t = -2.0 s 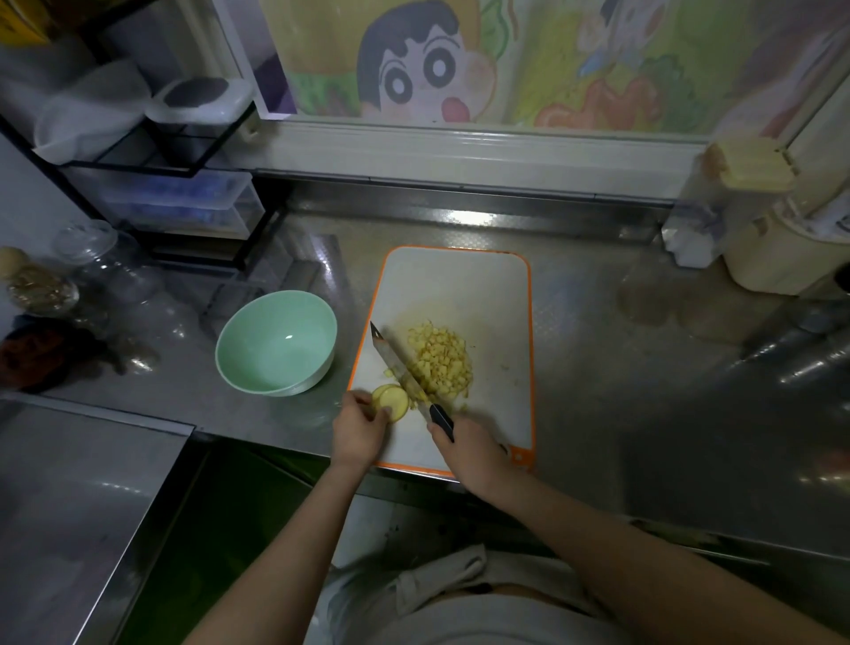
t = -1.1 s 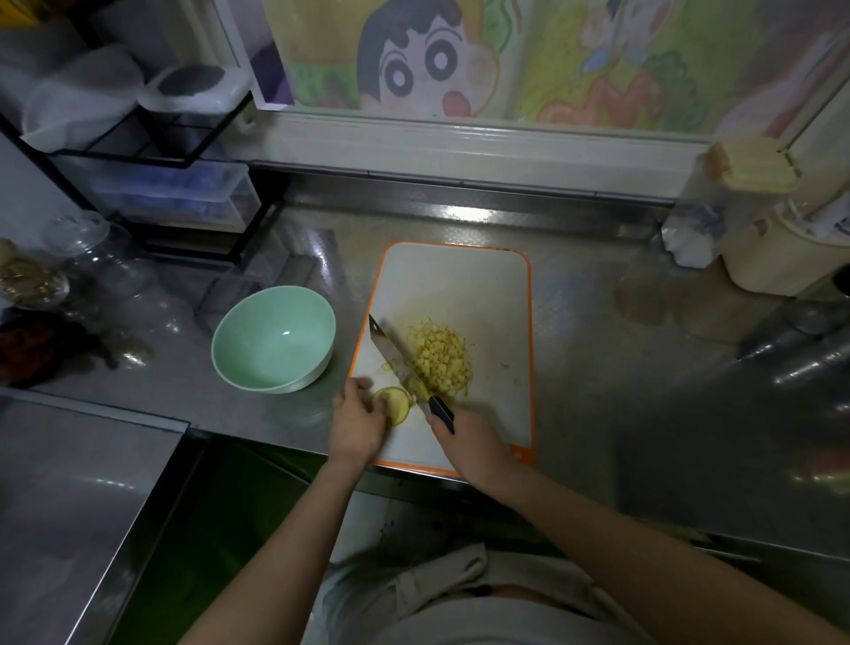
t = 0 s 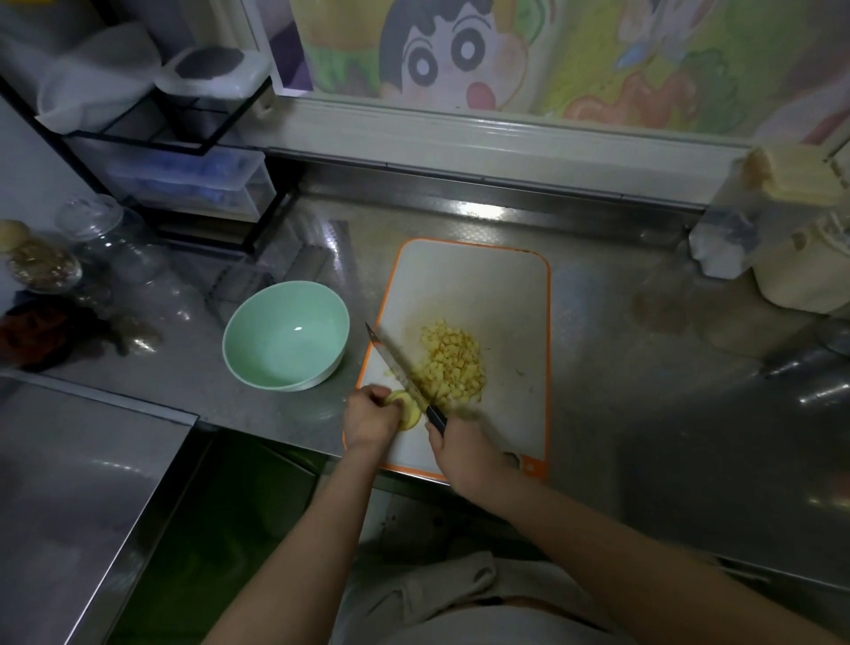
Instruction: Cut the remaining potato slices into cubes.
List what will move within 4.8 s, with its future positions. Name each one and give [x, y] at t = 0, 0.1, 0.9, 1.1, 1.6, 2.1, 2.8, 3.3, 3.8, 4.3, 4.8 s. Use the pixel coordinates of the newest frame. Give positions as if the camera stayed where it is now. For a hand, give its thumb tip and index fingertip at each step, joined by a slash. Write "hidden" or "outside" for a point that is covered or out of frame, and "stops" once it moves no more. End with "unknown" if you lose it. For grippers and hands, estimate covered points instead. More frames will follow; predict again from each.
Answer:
right hand: [432, 418]/[446, 427] [427, 419]/[441, 429] [438, 404]/[447, 427] [436, 412]/[447, 436] [435, 427]/[450, 452] [420, 418]/[436, 412] [445, 409]/[452, 422] [437, 423]/[455, 451] [432, 430]/[453, 458] [426, 433]/[440, 443] [429, 429]/[444, 443]

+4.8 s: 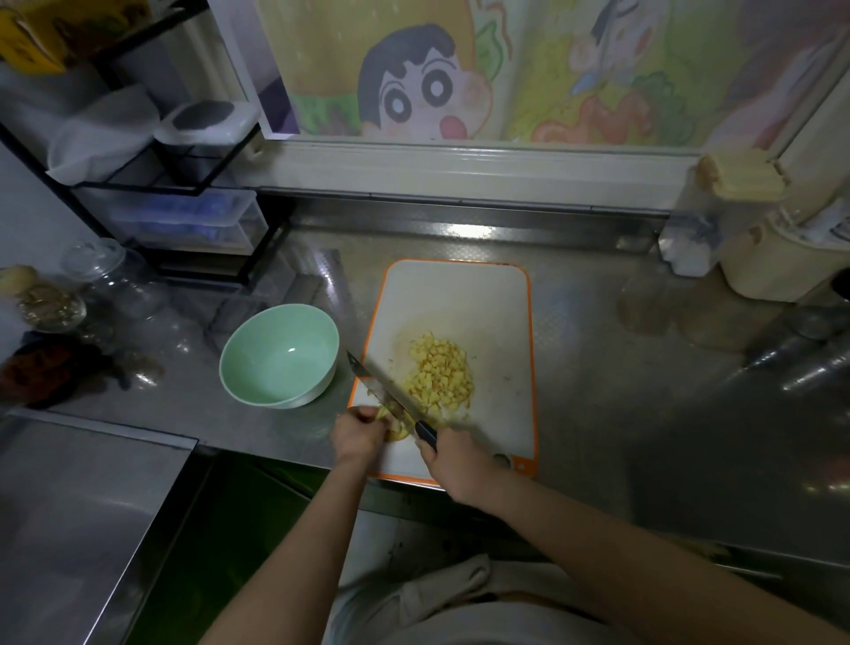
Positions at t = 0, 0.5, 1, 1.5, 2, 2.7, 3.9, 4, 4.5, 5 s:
black-handled kitchen knife: [393, 403] [401, 413] [398, 414] [396, 404] [408, 389] [408, 403] [400, 401] [401, 400] [412, 392] [406, 411]
right hand: [418, 434]/[434, 448] [425, 446]/[439, 462] [423, 450]/[440, 459] [419, 440]/[436, 467] [430, 422]/[443, 447] [428, 437]/[447, 462] [420, 440]/[431, 456] [424, 435]/[437, 454] [433, 428]/[444, 452] [430, 444]/[446, 468]

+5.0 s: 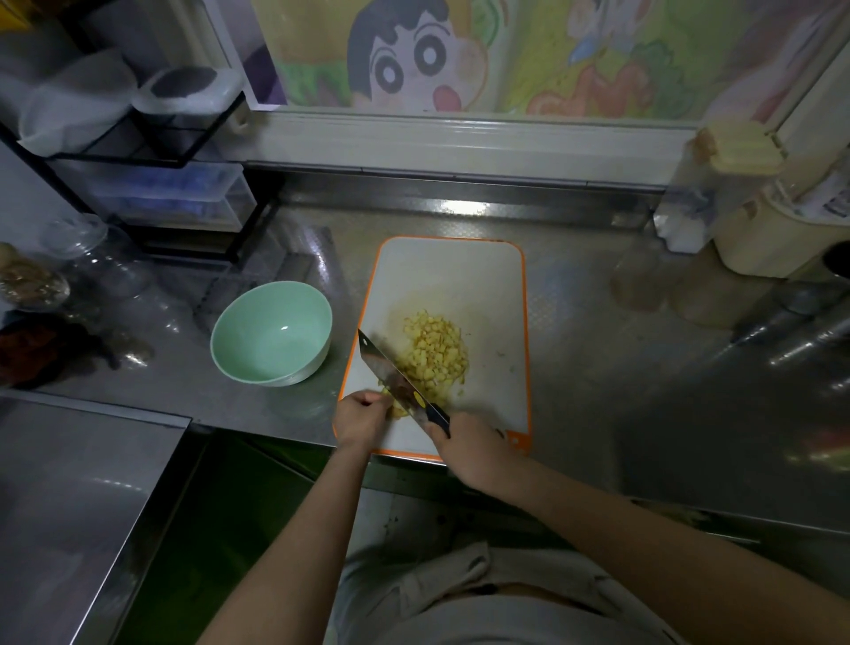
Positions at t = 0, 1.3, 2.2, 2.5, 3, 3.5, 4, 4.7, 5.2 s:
black-handled kitchen knife: [401, 387] [387, 383] [400, 368] [394, 376] [388, 384] [382, 380] [381, 376] [391, 370] [399, 366]
right hand: [425, 419]/[441, 442] [412, 418]/[425, 428] [421, 401]/[432, 422] [420, 407]/[433, 423] [414, 412]/[430, 430] [409, 409]/[422, 423] [408, 407]/[420, 420] [416, 404]/[430, 425] [418, 399]/[433, 422]

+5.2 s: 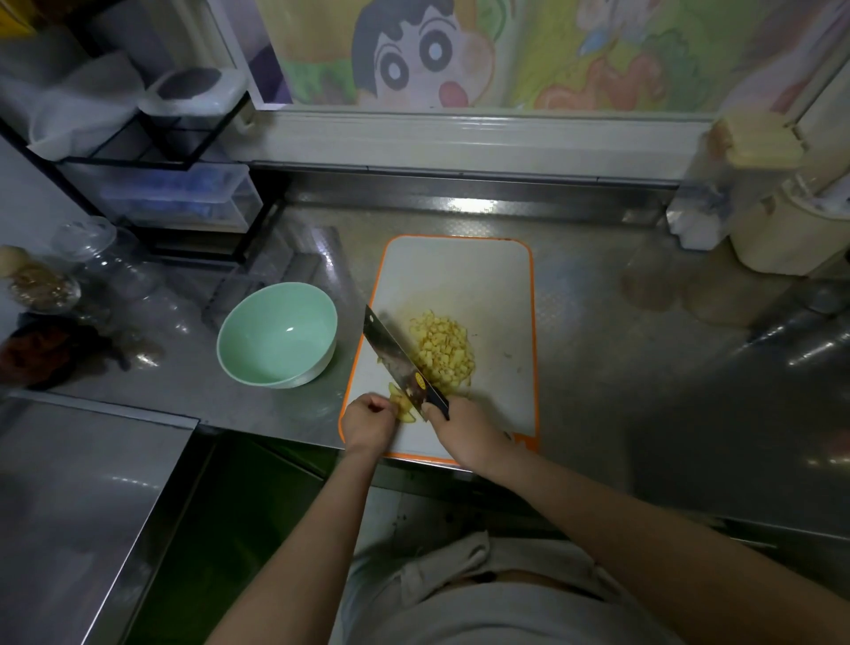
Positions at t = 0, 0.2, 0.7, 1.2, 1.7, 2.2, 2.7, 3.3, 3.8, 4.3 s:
black-handled kitchen knife: [404, 368] [402, 372] [390, 382] [398, 377] [396, 378] [394, 378] [406, 376] [399, 381] [399, 381] [393, 385]

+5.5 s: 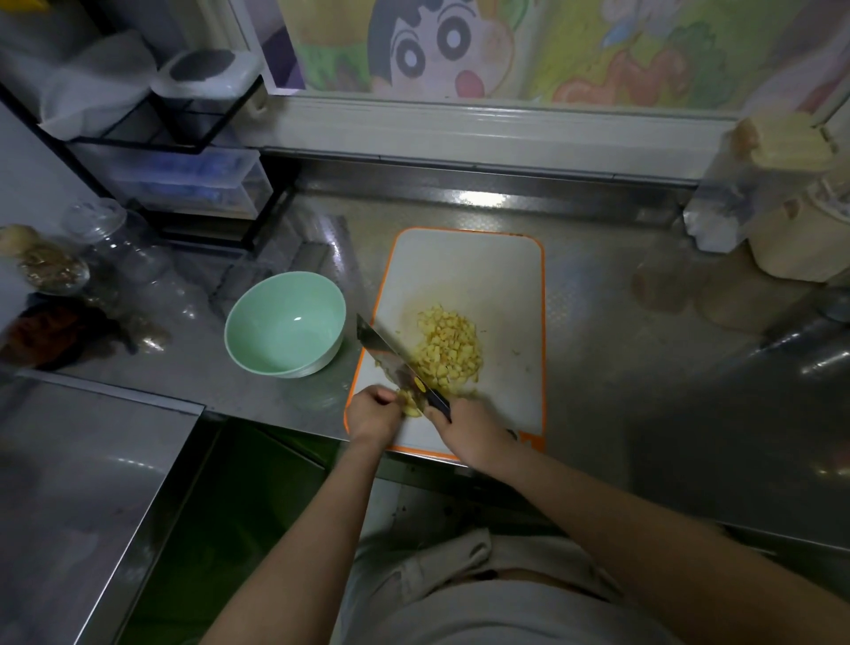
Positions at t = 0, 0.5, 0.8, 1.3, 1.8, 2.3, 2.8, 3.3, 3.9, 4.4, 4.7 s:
black-handled kitchen knife: [400, 370] [398, 370] [396, 380] [388, 382] [398, 364] [430, 341] [434, 372] [431, 396] [454, 367] [456, 353] [456, 356]
stack of yellow potato slices: [409, 404] [407, 405] [405, 408] [401, 407] [401, 397] [419, 399] [425, 399] [425, 399] [425, 399] [436, 388] [440, 389]
left hand: [396, 399]/[399, 399] [389, 401]/[396, 403] [387, 402]/[394, 403] [385, 407]/[383, 404] [388, 410]/[386, 405] [384, 354]/[397, 357] [400, 321]/[395, 298] [430, 371]/[435, 360] [359, 320]/[367, 317] [459, 391]/[398, 373] [447, 400]/[402, 367]
right hand: [427, 406]/[443, 425] [426, 405]/[441, 424] [423, 412]/[439, 430] [415, 412]/[430, 421] [423, 400]/[432, 413] [451, 370]/[470, 399] [451, 396]/[459, 390] [453, 419]/[464, 408] [485, 399]/[492, 398] [486, 391]/[494, 411] [485, 395]/[489, 412]

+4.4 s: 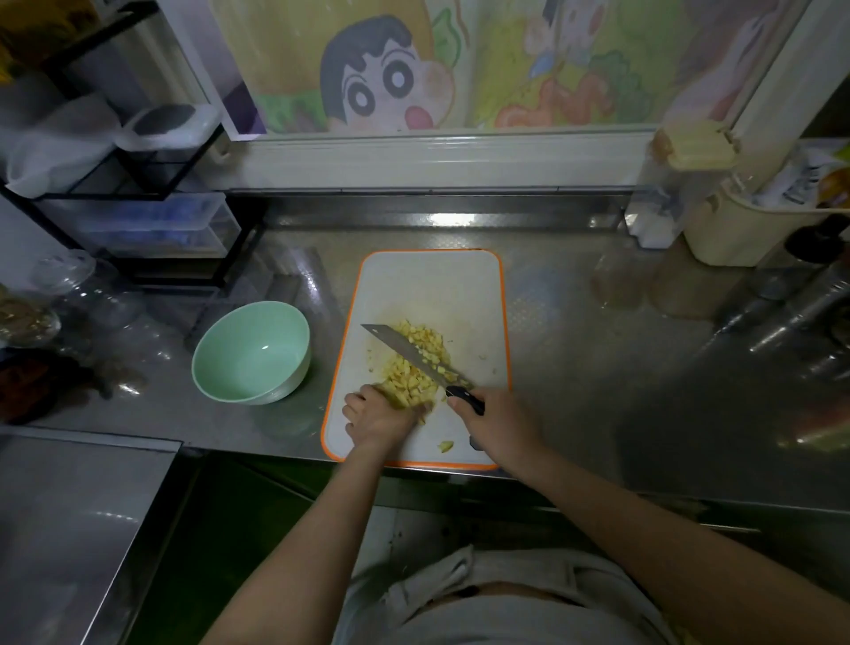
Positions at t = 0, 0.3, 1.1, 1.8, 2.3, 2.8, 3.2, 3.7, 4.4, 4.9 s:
black-handled kitchen knife: [420, 362] [420, 365] [420, 364] [403, 372] [397, 373] [396, 381] [397, 381] [397, 382] [392, 381] [389, 379]
stack of yellow potato slices: [402, 396] [407, 398] [400, 394] [393, 402] [389, 405] [381, 409] [381, 406] [383, 404] stops
left hand: [429, 399]/[370, 390] [419, 409]/[374, 383] [386, 409]/[382, 380] [377, 408]/[372, 377] [368, 397]/[374, 390] [379, 432]/[369, 389] [382, 430]/[371, 391] [386, 426]/[368, 384] [394, 417]/[377, 383] [394, 414]/[377, 387]
right hand: [451, 395]/[461, 414] [450, 399]/[457, 415] [449, 399]/[459, 419] [429, 396]/[431, 425] [421, 399]/[427, 428] [421, 405]/[427, 435] [422, 407]/[435, 443] [423, 406]/[437, 443] [417, 408]/[431, 443] [413, 406]/[426, 437]

